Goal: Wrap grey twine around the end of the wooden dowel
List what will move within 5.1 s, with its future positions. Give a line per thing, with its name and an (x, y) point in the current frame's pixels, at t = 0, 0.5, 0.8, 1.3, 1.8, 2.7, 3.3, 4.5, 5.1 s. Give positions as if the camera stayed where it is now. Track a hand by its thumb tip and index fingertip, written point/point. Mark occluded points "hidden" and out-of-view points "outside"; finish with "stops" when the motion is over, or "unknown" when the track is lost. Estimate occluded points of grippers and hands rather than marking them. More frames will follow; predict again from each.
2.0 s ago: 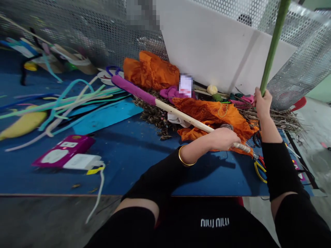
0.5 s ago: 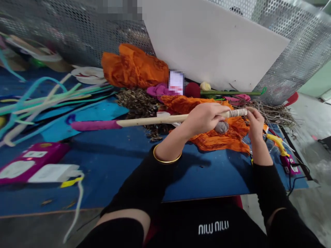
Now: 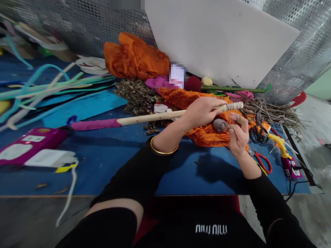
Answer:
wooden dowel with magenta-wrapped end: (161, 116) (176, 122) (173, 122) (163, 122) (161, 115) (157, 108) (174, 119) (172, 109) (166, 117)
left hand: (221, 111)/(226, 108) (225, 117)/(228, 114) (224, 118)/(227, 117) (223, 123)/(223, 125) (222, 128)/(225, 126) (224, 128)/(228, 126) (223, 113)/(229, 109) (224, 134)/(226, 136) (224, 120)/(228, 118)
right hand: (231, 128)/(225, 131) (243, 119)/(237, 132) (223, 129)/(225, 141) (242, 121)/(234, 129) (237, 118)/(232, 126) (236, 117)/(235, 126) (226, 120)/(227, 128) (231, 122)/(237, 130) (226, 120)/(227, 128)

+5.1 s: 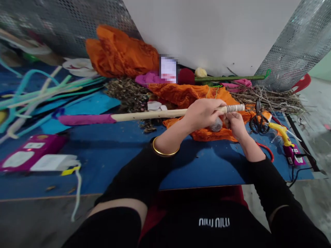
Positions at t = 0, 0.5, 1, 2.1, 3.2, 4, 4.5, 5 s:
wooden dowel with magenta-wrapped end: (158, 114) (157, 121) (162, 125) (147, 106) (166, 122) (144, 120) (154, 104) (163, 114)
left hand: (220, 112)/(224, 110) (219, 110)/(221, 110) (219, 108)/(222, 111) (219, 124)/(219, 125) (221, 108)/(223, 107) (220, 116)/(220, 114) (218, 126)/(222, 122) (221, 115)/(226, 113)
right hand: (223, 112)/(225, 120) (224, 113)/(222, 120) (224, 115)/(223, 119) (221, 117)/(231, 120) (224, 113)/(222, 119) (226, 113)/(228, 116) (223, 118)/(232, 120) (223, 113)/(228, 119)

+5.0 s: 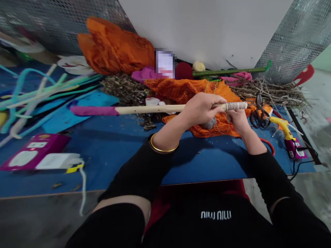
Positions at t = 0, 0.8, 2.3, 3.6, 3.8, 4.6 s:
wooden dowel with magenta-wrapped end: (161, 109) (175, 117) (144, 99) (171, 110) (172, 115) (142, 113)
left hand: (221, 109)/(225, 106) (224, 107)/(230, 97) (219, 115)/(220, 116) (222, 106)/(230, 99) (220, 102)/(227, 93) (221, 112)/(219, 113)
right hand: (222, 107)/(228, 113) (231, 99)/(235, 111) (230, 107)/(233, 111) (233, 103)/(238, 115) (228, 106)/(227, 114) (227, 107)/(225, 108)

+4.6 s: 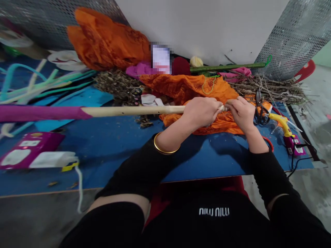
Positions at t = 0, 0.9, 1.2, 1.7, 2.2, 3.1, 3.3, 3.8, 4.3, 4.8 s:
wooden dowel with magenta-wrapped end: (137, 110) (157, 107) (167, 111) (164, 117) (168, 117) (177, 117) (175, 117) (175, 115) (170, 112) (145, 114)
left hand: (220, 109)/(217, 110) (216, 102)/(221, 99) (217, 98)/(221, 93) (216, 99)/(221, 96) (219, 99)/(226, 97) (221, 105)/(230, 95) (220, 103)/(228, 93) (219, 101)/(228, 92) (216, 96)/(221, 92) (215, 106)/(217, 104)
right hand: (225, 103)/(224, 105) (222, 102)/(221, 109) (223, 106)/(219, 110) (224, 105)/(219, 107) (223, 103)/(220, 107) (225, 102)/(230, 111) (227, 98)/(232, 113) (225, 100)/(226, 110) (225, 103)/(222, 107) (228, 103)/(225, 103)

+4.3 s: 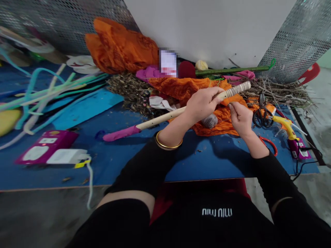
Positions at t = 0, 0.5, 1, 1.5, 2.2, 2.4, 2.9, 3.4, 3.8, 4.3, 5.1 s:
wooden dowel with magenta-wrapped end: (176, 113) (153, 115) (151, 105) (154, 112) (151, 97) (149, 94) (132, 90) (76, 84) (69, 83) (78, 82) (75, 84)
ball of grey twine: (209, 121) (209, 121) (209, 121) (209, 121) (209, 121) (209, 121) (209, 121) (209, 121) (206, 117) (217, 81) outside
left hand: (220, 99)/(225, 94) (219, 108)/(220, 106) (220, 114)/(224, 111) (222, 112)/(223, 113) (221, 116)/(228, 112) (221, 114)/(228, 113) (218, 104)/(223, 103) (165, 59)/(173, 41) (155, 55)/(161, 34) (155, 56)/(161, 35) (147, 46)/(150, 19)
right hand: (229, 105)/(226, 109) (232, 105)/(228, 105) (231, 103)/(229, 106) (231, 106)/(228, 109) (231, 110)/(230, 113) (231, 108)/(230, 112) (241, 97)/(240, 94) (226, 110)/(226, 110) (208, 126)/(212, 111) (228, 79)/(228, 92) outside

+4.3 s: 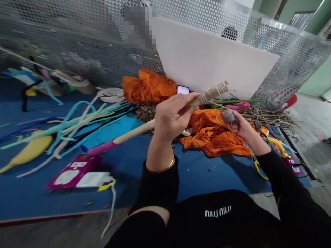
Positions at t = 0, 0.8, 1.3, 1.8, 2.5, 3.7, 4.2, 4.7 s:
wooden dowel with magenta-wrapped end: (153, 124) (151, 126) (154, 126) (154, 128) (159, 125) (166, 127) (164, 124) (170, 127)
ball of grey twine: (229, 117) (241, 69) hidden hidden hidden hidden hidden hidden
left hand: (195, 106)/(200, 96) (194, 102)/(198, 90) (195, 102)/(199, 91) (197, 104)/(199, 93) (201, 105)/(204, 94) (205, 107)/(209, 97) (203, 106)/(209, 96) (208, 108)/(214, 99)
right hand: (232, 111)/(231, 119) (292, 40)/(272, 45) unknown

